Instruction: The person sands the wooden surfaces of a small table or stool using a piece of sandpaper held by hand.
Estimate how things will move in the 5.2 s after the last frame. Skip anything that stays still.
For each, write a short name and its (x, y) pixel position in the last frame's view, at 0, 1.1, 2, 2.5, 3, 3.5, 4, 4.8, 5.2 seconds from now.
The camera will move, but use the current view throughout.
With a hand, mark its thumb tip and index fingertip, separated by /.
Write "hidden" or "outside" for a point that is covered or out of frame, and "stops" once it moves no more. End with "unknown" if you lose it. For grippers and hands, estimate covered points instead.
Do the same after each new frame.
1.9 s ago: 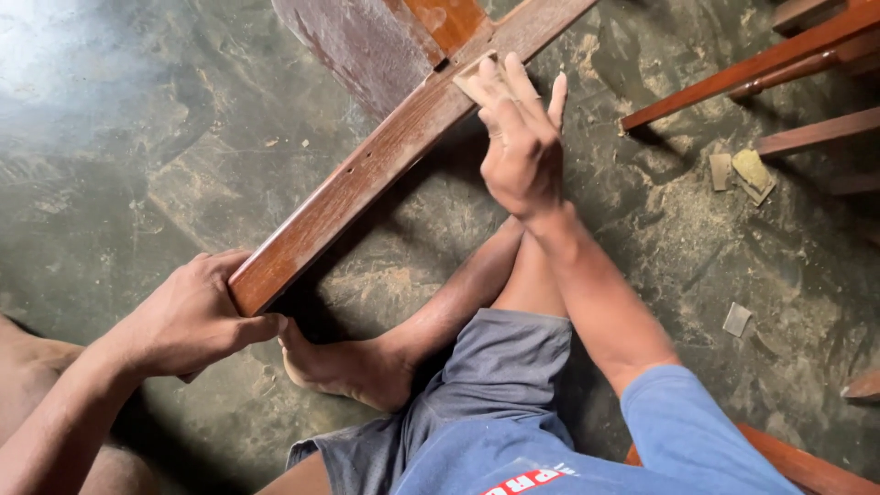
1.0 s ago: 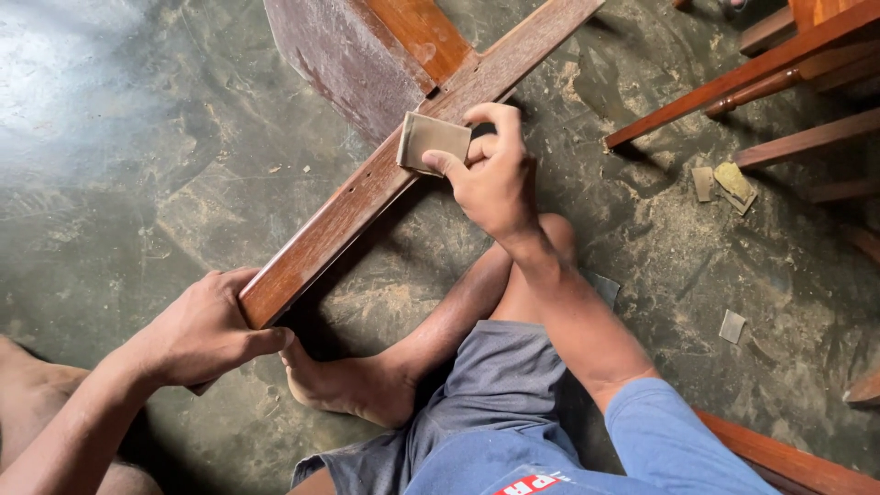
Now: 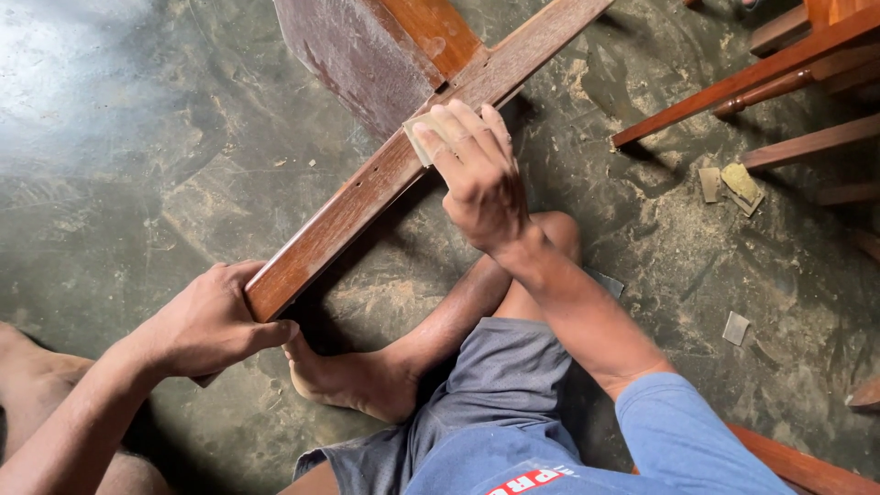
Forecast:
folded piece of sandpaper: (433, 136) (361, 207) (372, 191) (455, 113) (438, 116) (412, 127) (407, 133) (290, 241) (293, 236)
right hand: (448, 145)/(419, 125) (378, 231)/(364, 225) (347, 235)/(354, 175) (440, 142)/(429, 130) (433, 157)/(412, 156) (409, 180)/(398, 177) (410, 178)/(382, 175) (307, 271)/(280, 266) (301, 243)/(289, 232)

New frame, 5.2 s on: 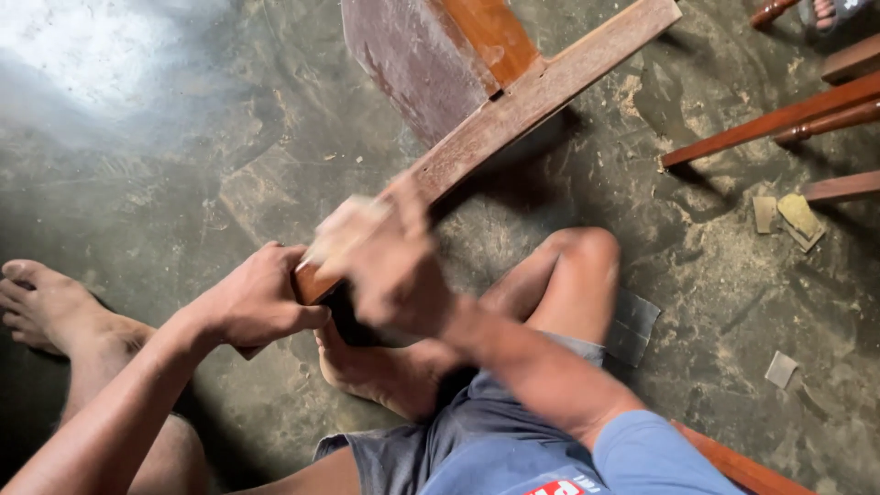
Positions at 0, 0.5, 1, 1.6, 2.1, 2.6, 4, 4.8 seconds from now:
folded piece of sandpaper: (344, 234) (365, 218) (369, 209) (365, 224) (352, 234) (335, 247) (410, 163) (433, 172)
left hand: (324, 318)/(309, 304) (330, 328)/(329, 294) (336, 322)/(317, 298) (339, 313)/(326, 289) (334, 308)/(327, 286) (331, 308)/(310, 286) (334, 314)/(327, 289) (329, 312)/(328, 284)
right hand: (350, 242)/(340, 230) (349, 238)/(349, 225) (349, 235)/(347, 211) (363, 252)/(349, 226) (361, 257)/(336, 240) (350, 288)/(319, 268) (399, 184)/(391, 185) (434, 203)/(415, 214)

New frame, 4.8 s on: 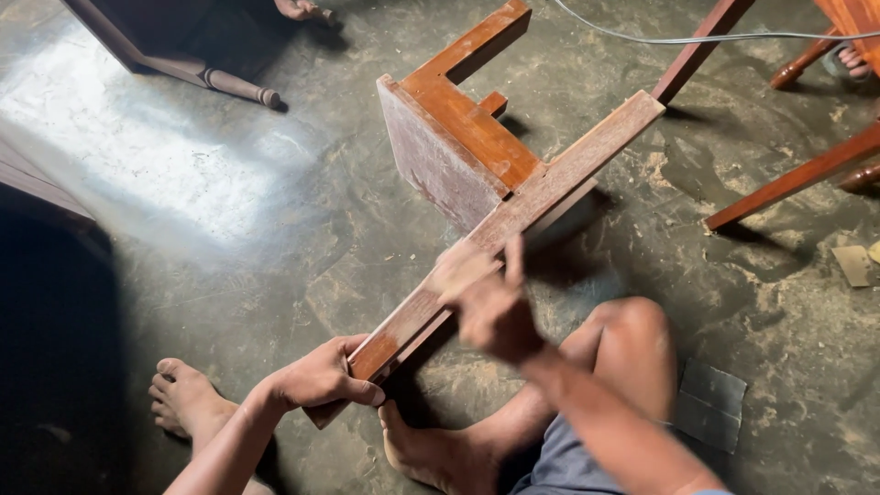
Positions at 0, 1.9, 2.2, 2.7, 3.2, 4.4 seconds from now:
folded piece of sandpaper: (461, 272) (538, 201) (409, 308) (458, 270) (554, 179) (448, 283)
left hand: (382, 400)/(381, 375) (376, 394)/(385, 371) (373, 396)/(386, 370) (379, 403)/(374, 378) (378, 391)/(378, 371) (347, 412)/(358, 330)
right hand: (463, 298)/(449, 309) (526, 227)/(516, 226) (416, 342)/(398, 315) (444, 296)/(447, 290) (543, 192)/(540, 176) (430, 312)/(428, 282)

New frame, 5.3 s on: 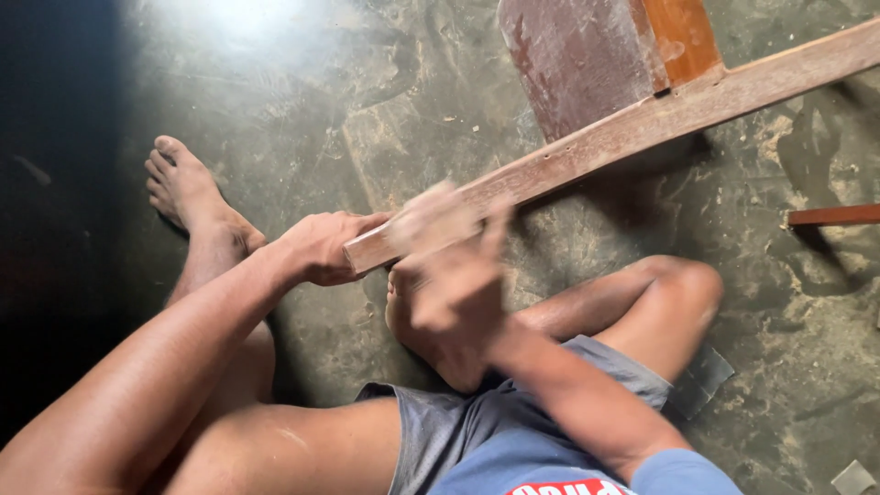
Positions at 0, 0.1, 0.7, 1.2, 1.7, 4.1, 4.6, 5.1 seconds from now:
folded piece of sandpaper: (429, 223) (363, 254) (365, 246) (507, 185) (629, 141) (399, 235) (622, 146) (667, 116)
left hand: (363, 261)/(390, 221) (358, 262)/(371, 232) (358, 261)/(367, 237) (360, 255)/(377, 227) (358, 255)/(382, 223) (352, 255)/(383, 222) (349, 257)/(385, 221) (350, 256)/(390, 218)
right hand: (401, 253)/(399, 215) (352, 295)/(344, 254) (364, 275)/(350, 254) (464, 219)/(463, 206) (587, 170)/(592, 138) (436, 255)/(414, 231) (618, 174)/(647, 136) (628, 159)/(654, 119)

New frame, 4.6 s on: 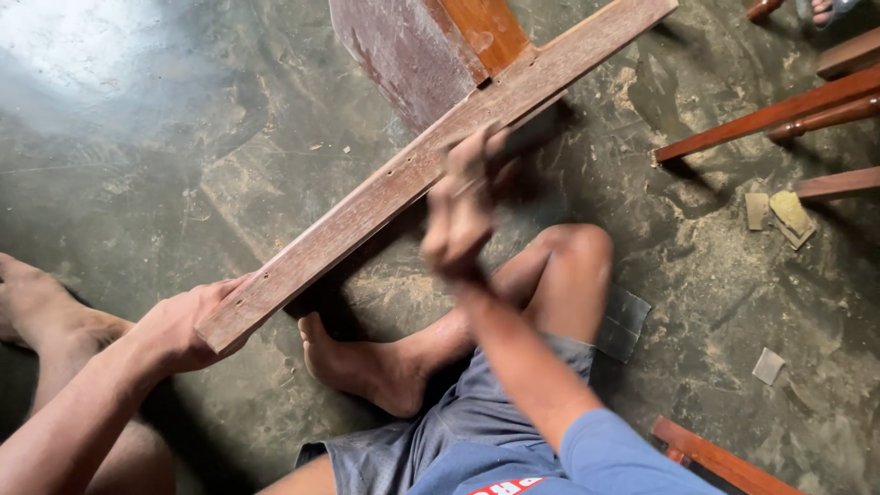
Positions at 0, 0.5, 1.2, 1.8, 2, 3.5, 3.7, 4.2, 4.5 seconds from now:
folded piece of sandpaper: (467, 148) (496, 112) (373, 151) (367, 154) (243, 264) (278, 245) (426, 132) (343, 191) (352, 177)
left hand: (238, 328)/(273, 276) (241, 326)/(277, 271) (245, 319)/(283, 260) (244, 312)/(282, 259) (247, 312)/(268, 275) (249, 310)/(255, 282) (243, 310)/(258, 281) (250, 308)/(255, 286) (242, 310)/(258, 276)
right hand: (473, 175)/(486, 134) (476, 159)/(487, 116) (364, 155)/(365, 163) (365, 163)/(357, 164) (251, 278)/(221, 288) (267, 300)/(272, 290) (406, 160)/(410, 155) (336, 242)/(311, 212) (323, 242)/(321, 222)

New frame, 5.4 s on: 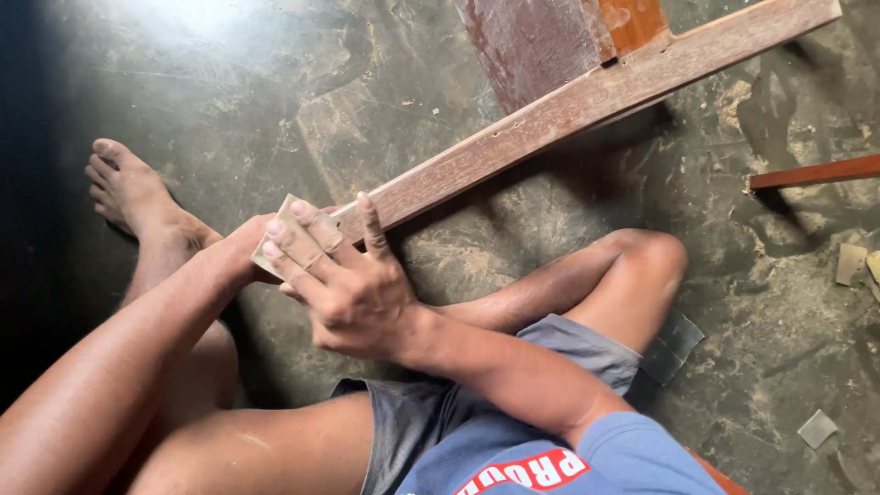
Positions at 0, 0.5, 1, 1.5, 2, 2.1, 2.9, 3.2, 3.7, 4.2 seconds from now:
folded piece of sandpaper: (296, 241) (324, 219) (364, 205) (422, 186) (550, 112) (492, 133) (345, 243) (553, 116) (377, 194) (310, 234)
left hand: (324, 254)/(332, 231) (324, 253)/(334, 233) (320, 254)/(335, 223) (310, 256)/(352, 212) (311, 258)/(336, 222) (309, 254)/(339, 215) (311, 256)/(326, 229) (281, 227)/(271, 211) (322, 246)/(340, 214) (316, 254)/(320, 239)
right hand: (303, 287)/(274, 247) (337, 266)/(306, 230) (377, 251)/(341, 218) (419, 229)/(399, 202) (521, 156)/(516, 124) (474, 200)/(467, 167) (349, 276)/(339, 254) (526, 158)/(525, 121) (374, 230)/(366, 192) (328, 277)/(301, 237)

